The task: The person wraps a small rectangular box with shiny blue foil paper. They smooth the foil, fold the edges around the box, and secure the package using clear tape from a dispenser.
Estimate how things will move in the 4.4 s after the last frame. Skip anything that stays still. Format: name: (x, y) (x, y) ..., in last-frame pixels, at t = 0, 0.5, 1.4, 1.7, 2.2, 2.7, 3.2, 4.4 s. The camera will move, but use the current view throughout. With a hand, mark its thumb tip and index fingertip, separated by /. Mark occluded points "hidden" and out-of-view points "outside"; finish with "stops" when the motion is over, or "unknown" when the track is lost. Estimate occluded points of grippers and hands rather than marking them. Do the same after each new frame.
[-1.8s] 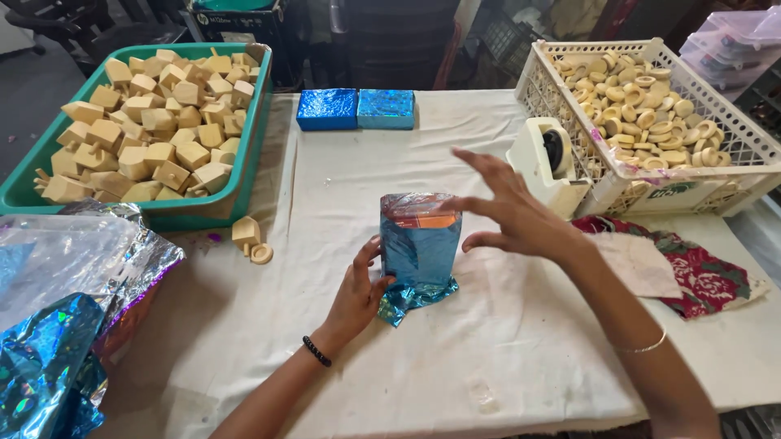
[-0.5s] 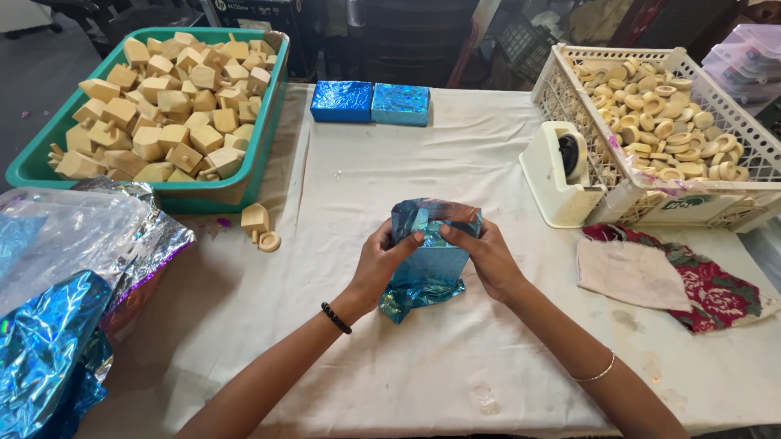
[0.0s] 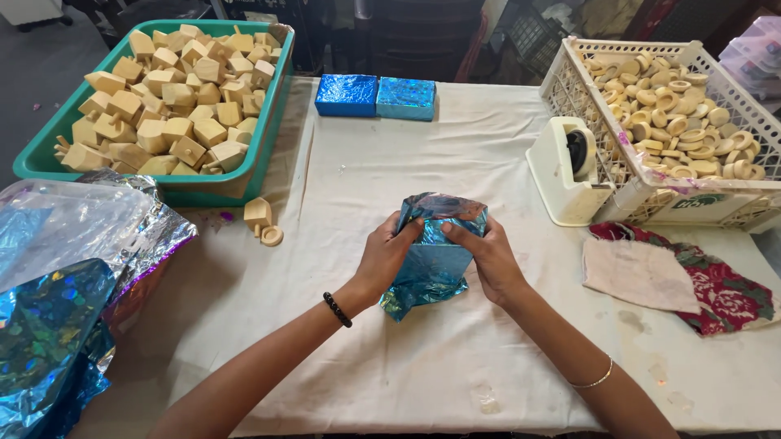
left hand: (419, 220)/(423, 227) (415, 218)/(423, 219) (420, 233)/(387, 225) (417, 225)/(394, 218) (412, 220)/(409, 222) (415, 261)/(373, 214) (420, 275)/(391, 217) (411, 281)/(409, 226)
right hand: (446, 228)/(447, 210) (416, 275)/(432, 228) (423, 263)/(431, 228) (424, 263)/(430, 227) (420, 268)/(427, 229) (419, 267)/(426, 229) (418, 266)/(425, 229) (429, 261)/(431, 227)

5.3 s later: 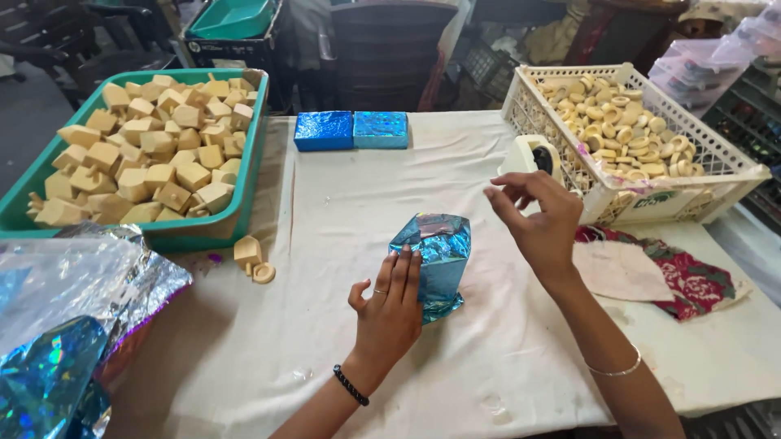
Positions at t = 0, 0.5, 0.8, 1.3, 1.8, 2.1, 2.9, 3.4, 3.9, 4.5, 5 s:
small box wrapped in shiny blue foil: (434, 265) (439, 266) (442, 274) (438, 278) (432, 275) (435, 280) (436, 283) (442, 282) (443, 285) stops
left hand: (409, 295)/(413, 256) (412, 304)/(422, 264) (414, 278)/(421, 253) (422, 252)/(423, 212) (416, 252)/(417, 240) (417, 252)/(429, 245) (416, 274)/(423, 260) (420, 279)/(427, 264) (417, 283)/(425, 267) (423, 287)/(429, 271) (421, 287)/(429, 274)
right hand: (488, 194)/(495, 184) (486, 251)/(480, 233) (480, 246)/(483, 221) (460, 236)/(461, 179) (453, 247)/(455, 201) (458, 252)/(448, 241) (473, 264)/(468, 250) (590, 201)/(599, 198) (583, 193)/(577, 195) (586, 212)/(585, 219) (585, 210)/(594, 212)

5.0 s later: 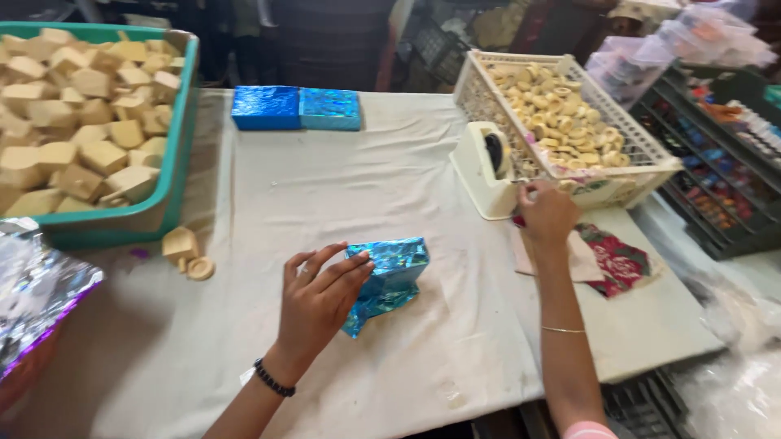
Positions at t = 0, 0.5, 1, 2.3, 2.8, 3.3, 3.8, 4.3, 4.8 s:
small box wrapped in shiny blue foil: (386, 276) (380, 274) (375, 269) (383, 268) (383, 268) (381, 270) (384, 271) (384, 277) (374, 246)
piece of clear tape: (521, 185) (501, 188) (383, 280) (381, 268) (378, 265) (374, 256) hidden hidden hidden
left hand: (361, 277)/(368, 263) (360, 275)/(363, 262) (362, 273)/(361, 262) (370, 271)/(367, 264) (368, 270)/(364, 264) (366, 271)/(365, 262) (369, 270)/(367, 259) (369, 272)/(367, 258) (345, 263)/(323, 235)
right hand: (521, 185)/(529, 188) (500, 193)/(508, 173) (386, 288)/(387, 275) (388, 266)/(388, 271) (383, 270)/(386, 264) (380, 263)/(382, 252) (382, 254)/(387, 233) (391, 240)/(391, 215) (422, 250)/(423, 229)

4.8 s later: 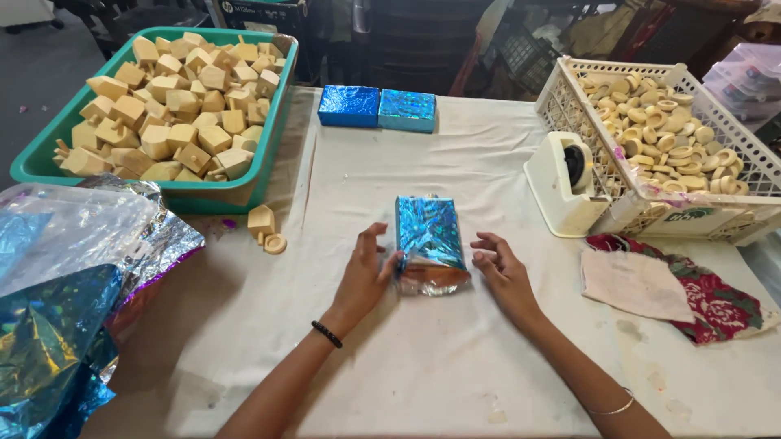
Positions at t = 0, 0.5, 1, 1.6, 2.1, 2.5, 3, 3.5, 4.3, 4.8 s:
left hand: (400, 254)/(383, 224) (412, 272)/(393, 262) (400, 276)/(401, 269) (406, 294)/(405, 285) (426, 294)/(420, 238) (411, 281)/(419, 237) (393, 258)/(412, 239) (393, 260)/(408, 234) (401, 261)/(414, 237) (403, 239)/(401, 209)
right hand: (477, 254)/(482, 234) (449, 276)/(463, 260) (457, 280)/(452, 272) (461, 284)/(458, 276) (455, 292)/(445, 267) (446, 283)/(441, 274) (421, 285)/(426, 282) (413, 295)/(397, 290) (442, 280)/(443, 278) (473, 255)/(477, 244)

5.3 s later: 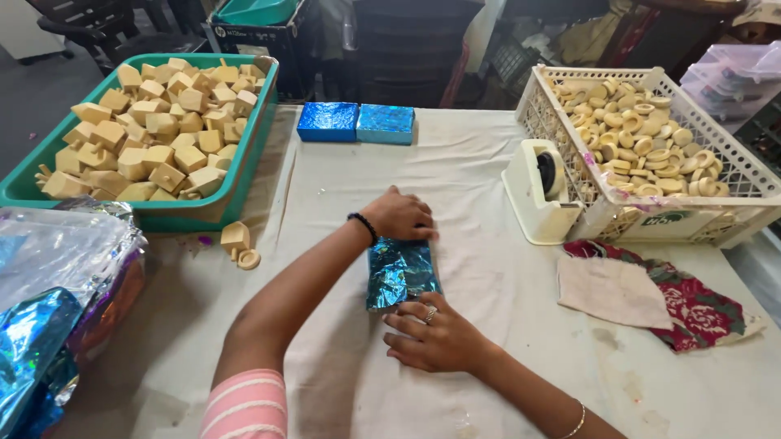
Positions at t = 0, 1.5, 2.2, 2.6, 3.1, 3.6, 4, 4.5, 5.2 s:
small box wrapped in shiny blue foil: (403, 266) (405, 248) (406, 256) (404, 254) (404, 253) (401, 247) (396, 245) (391, 240) (396, 246)
left hand: (435, 235)/(430, 226) (378, 286)/(367, 244) (402, 262)/(392, 240) (390, 236)/(395, 233) (384, 219)/(392, 193) (426, 295)/(416, 244) (426, 281)/(417, 239) (423, 269)/(413, 223) (419, 281)/(419, 236)
right hand: (388, 353)/(387, 337) (436, 265)/(440, 249) (426, 258)/(428, 238) (413, 237)/(414, 228) (411, 233)/(412, 225) (411, 223)/(420, 211) (454, 189)/(449, 194) (452, 235)/(442, 228) (447, 226)/(446, 208)

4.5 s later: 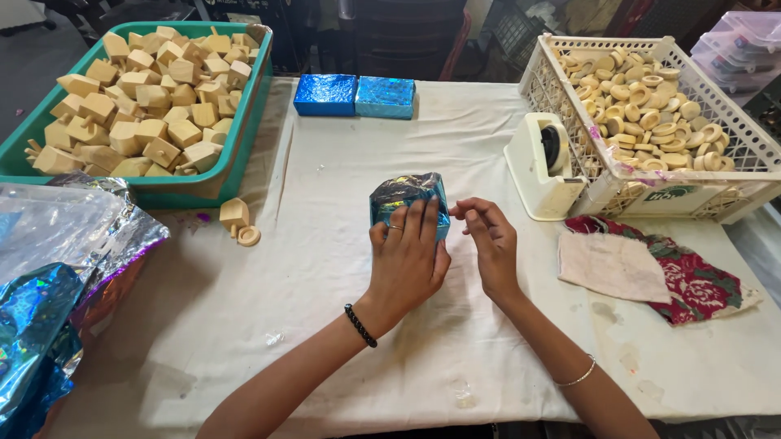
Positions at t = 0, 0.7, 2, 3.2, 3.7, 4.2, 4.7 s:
small box wrapped in shiny blue foil: (409, 217) (414, 223) (414, 237) (408, 229) (412, 226) (412, 232) (409, 239)
left hand: (441, 246)/(431, 200) (435, 258)/(436, 213) (439, 193)/(427, 180) (345, 199)/(356, 199) (371, 210)/(383, 198) (389, 215)/(398, 210) (392, 216)/(395, 207)
right hand: (470, 212)/(459, 206) (464, 203)/(463, 185) (445, 212)/(456, 207) (441, 212)/(433, 207) (442, 210)/(434, 206) (442, 207)/(428, 191) (446, 214)/(432, 201)

